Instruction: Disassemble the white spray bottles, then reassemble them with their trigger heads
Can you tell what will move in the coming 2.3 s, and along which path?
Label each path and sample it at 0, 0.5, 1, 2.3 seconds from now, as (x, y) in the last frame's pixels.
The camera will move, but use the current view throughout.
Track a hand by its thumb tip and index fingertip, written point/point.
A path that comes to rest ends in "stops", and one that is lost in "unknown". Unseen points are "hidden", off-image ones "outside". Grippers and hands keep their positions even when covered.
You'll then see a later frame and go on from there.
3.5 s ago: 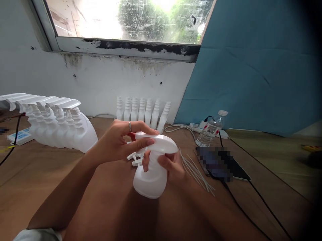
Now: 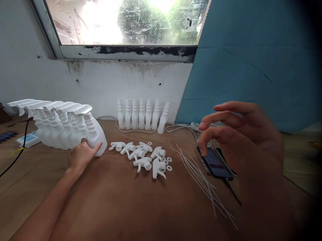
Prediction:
white trigger head: (118, 146) (118, 146) (122, 144) (139, 168)
left hand: (102, 143)/(90, 146) (114, 158)/(106, 164) (123, 153)/(125, 144) (137, 174)/(134, 175)
right hand: (220, 128)/(220, 111) (187, 139)/(183, 139) (170, 169)/(167, 167) (172, 167)/(169, 167)

